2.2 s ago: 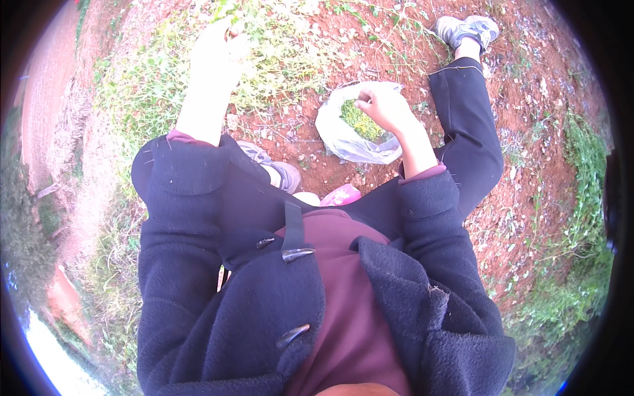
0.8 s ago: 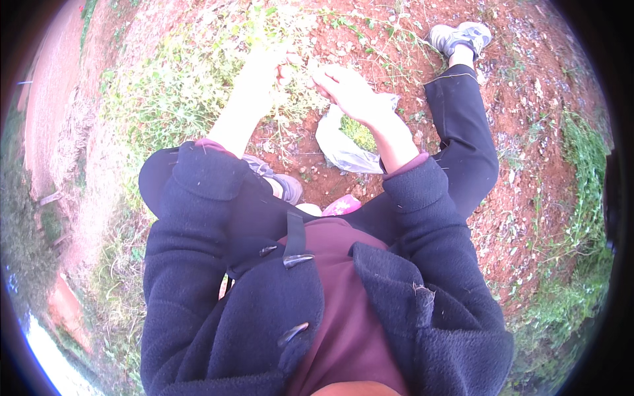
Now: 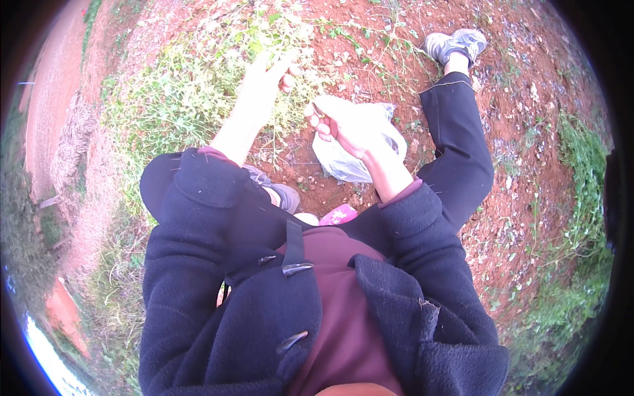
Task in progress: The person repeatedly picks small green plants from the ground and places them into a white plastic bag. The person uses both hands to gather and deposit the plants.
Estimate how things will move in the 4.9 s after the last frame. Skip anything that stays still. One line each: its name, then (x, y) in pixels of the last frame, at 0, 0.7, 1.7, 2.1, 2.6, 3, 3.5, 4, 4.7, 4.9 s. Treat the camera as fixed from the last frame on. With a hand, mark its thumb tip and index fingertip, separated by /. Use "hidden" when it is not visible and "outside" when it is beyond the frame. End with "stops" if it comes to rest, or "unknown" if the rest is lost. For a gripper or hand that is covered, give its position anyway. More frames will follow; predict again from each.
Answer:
bunch of leafy green stems: (271, 51) (275, 56) (287, 58) (284, 55) (289, 57) (281, 55) (280, 58) (280, 55) (225, 44) (219, 46)
left hand: (289, 59)/(292, 55) (294, 60)/(298, 57) (305, 62)/(308, 59) (304, 61)/(304, 59) (306, 61)/(308, 62) (294, 55)/(297, 52) (299, 58)/(306, 55) (298, 60)/(304, 54) (229, 42)/(235, 42) (222, 47)/(229, 48)
right hand: (319, 101)/(310, 112) (326, 115)/(327, 128) (325, 110)/(318, 120) (336, 96)/(309, 104) (325, 107)/(321, 118) (333, 114)/(327, 123) (335, 97)/(320, 99) (329, 109)/(326, 122) (363, 138)/(361, 129) (341, 110)/(341, 100)

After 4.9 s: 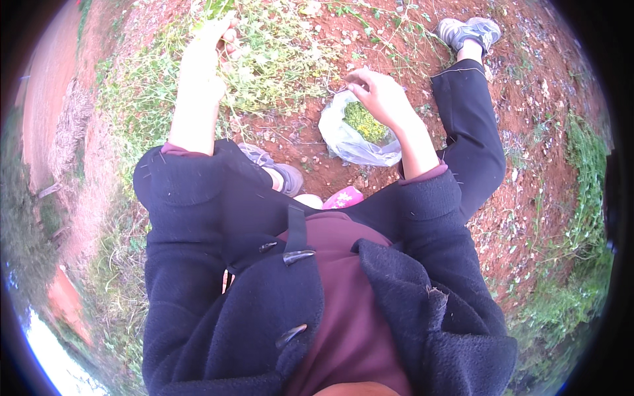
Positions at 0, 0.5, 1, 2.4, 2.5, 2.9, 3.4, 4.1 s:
bunch of leafy green stems: (222, 20) (221, 40) (264, 49) (263, 35) (256, 33) (270, 32) (266, 30) (263, 30)
left hand: (225, 20)/(233, 21) (233, 50)/(232, 48) (274, 55)/(282, 50) (283, 42)/(282, 39) (276, 37)/(276, 35) (286, 43)/(287, 41) (281, 40)/(285, 40) (275, 37)/(276, 37)
right hand: (351, 90)/(350, 79) (278, 71)/(282, 63) (303, 80)/(304, 65) (352, 109)/(348, 114) (368, 95)/(358, 103) (367, 70)/(348, 78) (356, 86)/(354, 106) (355, 96)/(362, 117)

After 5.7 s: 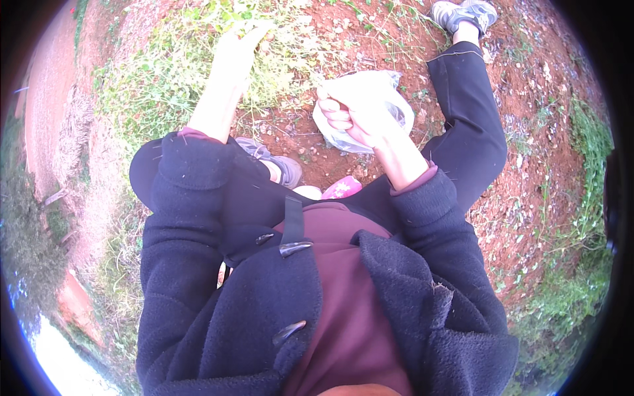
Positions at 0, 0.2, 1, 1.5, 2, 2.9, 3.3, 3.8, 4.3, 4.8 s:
bunch of leafy green stems: (247, 25) (245, 25) (232, 22) (247, 23) (249, 22) (226, 18) (254, 24) (256, 26) stops
left hand: (269, 29)/(269, 25) (269, 29)/(269, 26) (250, 21)/(255, 19) (268, 28)/(273, 29) (269, 31)/(273, 31) (247, 22)/(248, 19) (278, 33)/(278, 29) (279, 33)/(280, 29) (277, 34)/(279, 31) (282, 35)/(287, 32)
right hand: (326, 88)/(324, 102) (334, 86)/(333, 102) (347, 86)/(340, 90) (329, 81)/(328, 89) (332, 67)/(321, 82) (348, 86)/(354, 107) (327, 79)/(324, 92) (334, 74)/(326, 89) (327, 81)/(331, 98) (331, 78)/(313, 90)

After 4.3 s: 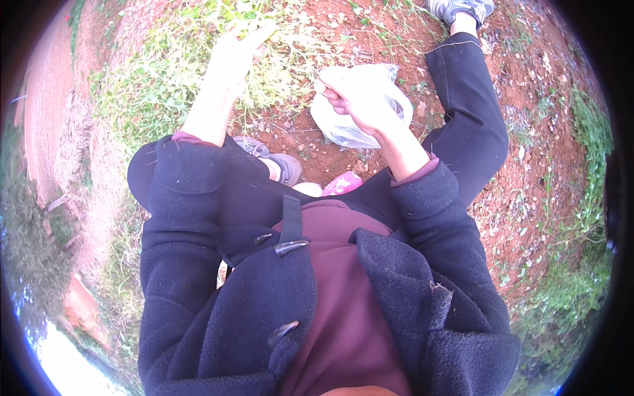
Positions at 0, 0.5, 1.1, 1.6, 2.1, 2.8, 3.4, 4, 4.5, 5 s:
bunch of leafy green stems: (248, 25) (252, 25) (267, 33) (272, 34) (261, 32) (264, 34) (242, 24) (253, 28) (255, 29) (266, 33)
left hand: (269, 31)/(271, 28) (274, 31)/(280, 28) (292, 39)/(293, 44) (296, 44)/(296, 42) (287, 39)/(288, 37) (293, 46)/(295, 43) (268, 29)/(268, 30) (270, 39)/(272, 36) (278, 38)/(281, 36) (291, 46)/(291, 48)
right hand: (322, 76)/(327, 93) (325, 73)/(307, 86) (316, 58)/(309, 66) (317, 70)/(321, 81) (333, 58)/(310, 75) (308, 76)/(306, 92) (322, 86)/(326, 104) (334, 60)/(321, 61) (325, 63)/(308, 62) (310, 75)/(295, 78)

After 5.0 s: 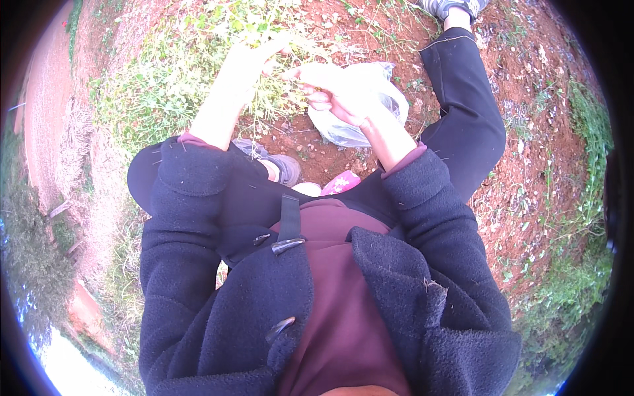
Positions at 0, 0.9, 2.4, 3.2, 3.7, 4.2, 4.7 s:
bunch of leafy green stems: (260, 36) (261, 34) (253, 29) (253, 31) (224, 28) (245, 32) (249, 33)
left hand: (284, 47)/(284, 49) (280, 37)/(282, 41) (270, 26)/(269, 32) (271, 29)/(271, 33) (238, 22)/(241, 29) (264, 31)/(265, 38) (270, 30)/(267, 41)
right hand: (304, 75)/(289, 79) (307, 76)/(310, 92) (302, 76)/(300, 90) (302, 85)/(299, 98) (314, 91)/(311, 104) (310, 60)/(303, 74) (301, 81)/(306, 96)

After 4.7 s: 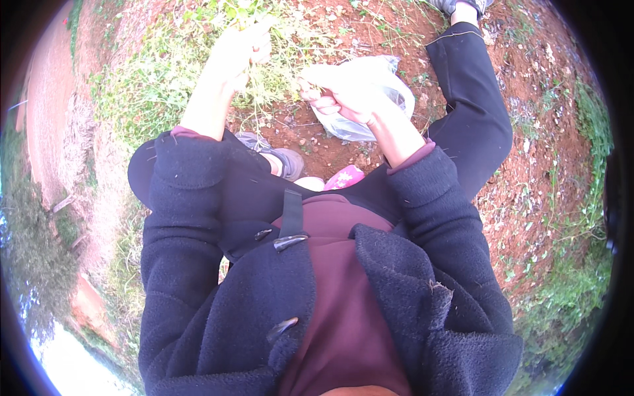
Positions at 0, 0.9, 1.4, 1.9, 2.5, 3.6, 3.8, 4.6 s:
bunch of leafy green stems: (250, 26) (254, 25) (262, 28) (256, 27) (226, 24) (243, 21) (255, 22) (190, 19)
left hand: (271, 23)/(267, 34) (271, 24)/(271, 33) (282, 27)/(281, 35) (260, 21)/(264, 28) (237, 14)/(228, 27) (251, 15)/(253, 18) (268, 19)/(265, 25) (184, 11)/(184, 22)
right hand: (304, 75)/(309, 90) (304, 66)/(290, 69) (296, 75)/(287, 85) (305, 79)/(309, 98) (338, 75)/(337, 65) (283, 81)/(284, 92) (276, 86)/(280, 96) (371, 92)/(365, 79)

